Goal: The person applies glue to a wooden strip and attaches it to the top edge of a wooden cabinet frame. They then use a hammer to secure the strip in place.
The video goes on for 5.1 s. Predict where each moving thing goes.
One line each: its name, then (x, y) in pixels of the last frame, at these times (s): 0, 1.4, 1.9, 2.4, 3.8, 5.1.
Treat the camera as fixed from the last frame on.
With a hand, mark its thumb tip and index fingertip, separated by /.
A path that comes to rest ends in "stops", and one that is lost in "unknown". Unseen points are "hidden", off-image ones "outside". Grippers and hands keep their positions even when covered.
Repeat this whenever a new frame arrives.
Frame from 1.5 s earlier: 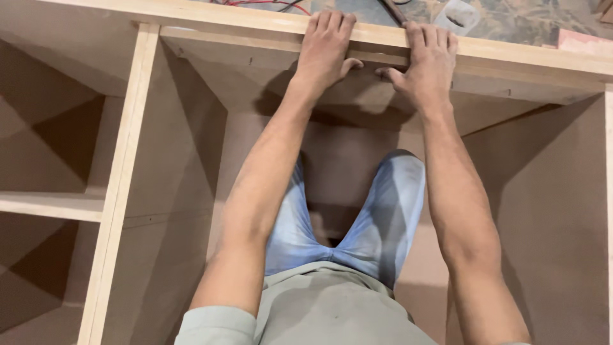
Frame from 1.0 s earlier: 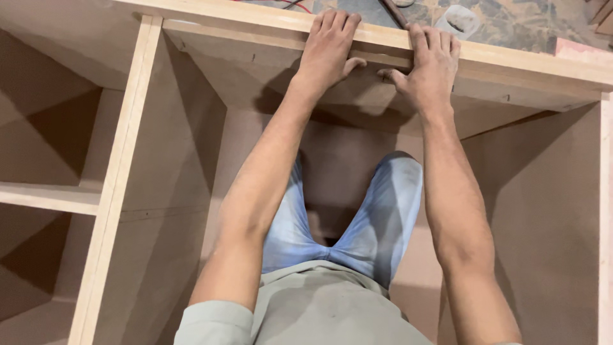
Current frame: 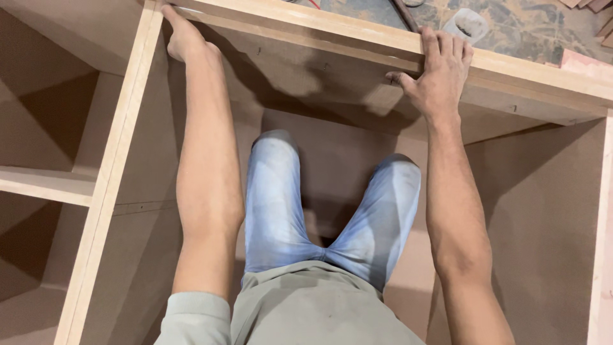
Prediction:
left hand: (163, 5)/(185, 23) (148, 4)/(166, 5) (148, 2)/(167, 8) (181, 16)/(200, 32) (325, 61)/(327, 7) (320, 61)/(327, 8)

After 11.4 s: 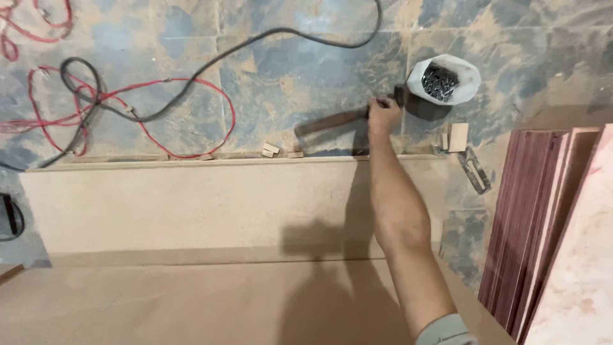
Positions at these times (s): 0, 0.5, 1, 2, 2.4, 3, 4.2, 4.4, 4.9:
ball-peen hammer with wooden handle: (343, 119) hidden hidden outside outside stops

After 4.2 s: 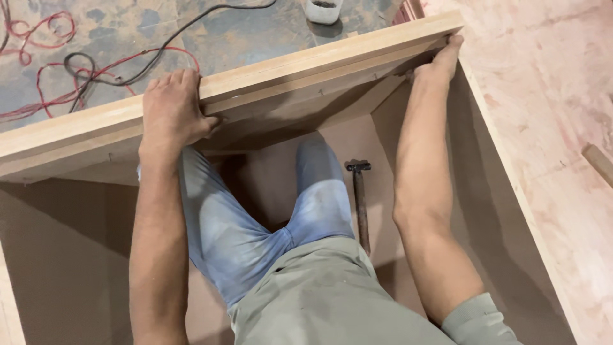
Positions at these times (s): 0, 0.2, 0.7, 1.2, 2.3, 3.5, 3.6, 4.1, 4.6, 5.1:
left hand: (218, 123)/(194, 84) (216, 122)/(196, 81) (218, 119)/(196, 84) (217, 119)/(195, 82) (215, 116)/(192, 78) outside/(22, 162) outside/(21, 162) outside/(32, 167) (230, 113)/(205, 71) (230, 113)/(206, 79)
right hand: (464, 35)/(442, 31) (463, 34)/(440, 30) (463, 34)/(443, 33) (461, 34)/(443, 37) (280, 105)/(289, 49) (276, 105)/(287, 55) (275, 105)/(286, 55) (275, 105)/(283, 54) (269, 106)/(282, 52) (356, 142)/(376, 135)

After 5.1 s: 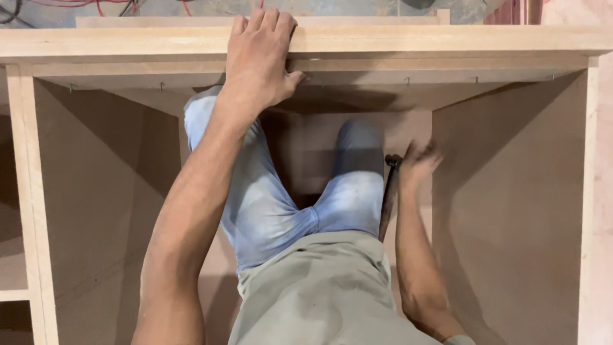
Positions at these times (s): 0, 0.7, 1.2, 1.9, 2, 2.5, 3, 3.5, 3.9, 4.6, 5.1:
ball-peen hammer with wooden handle: (389, 195) (396, 164) (356, 133) (352, 126) (346, 139) (349, 120) (355, 137) (346, 161) (343, 144) (343, 141) (358, 144)
right hand: (413, 141)/(438, 140) (391, 177)/(399, 171) (351, 132)/(354, 128) (347, 123)/(349, 119) (346, 131)/(347, 126) (348, 123)/(350, 120) (351, 131)/(354, 132) (340, 133)/(351, 137) (341, 130)/(351, 139) (341, 138)/(338, 135) (357, 139)/(360, 138)

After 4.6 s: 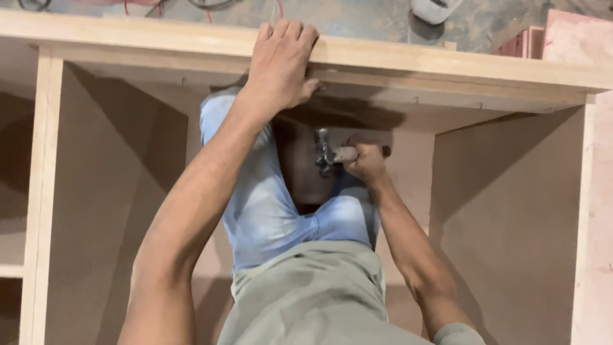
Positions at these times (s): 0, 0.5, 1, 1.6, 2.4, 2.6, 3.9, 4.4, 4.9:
ball-peen hammer with wooden handle: (349, 153) (364, 157) (399, 177) (432, 192) (315, 157) (293, 161) (347, 165) (394, 210) (389, 213)
left hand: (317, 85)/(312, 38) (320, 86)/(315, 36) (318, 86)/(317, 34) (387, 94)/(404, 34) (182, 100)/(170, 94) (126, 83)/(97, 79) (74, 54)/(95, 58) unknown
right hand: (346, 151)/(344, 147) (362, 153)/(365, 152) (392, 183)/(395, 182) (424, 180)/(426, 178) (314, 160)/(318, 158) (295, 163)/(301, 164) (340, 172)/(348, 168) (387, 210)/(391, 213) (574, 115)/(552, 110)

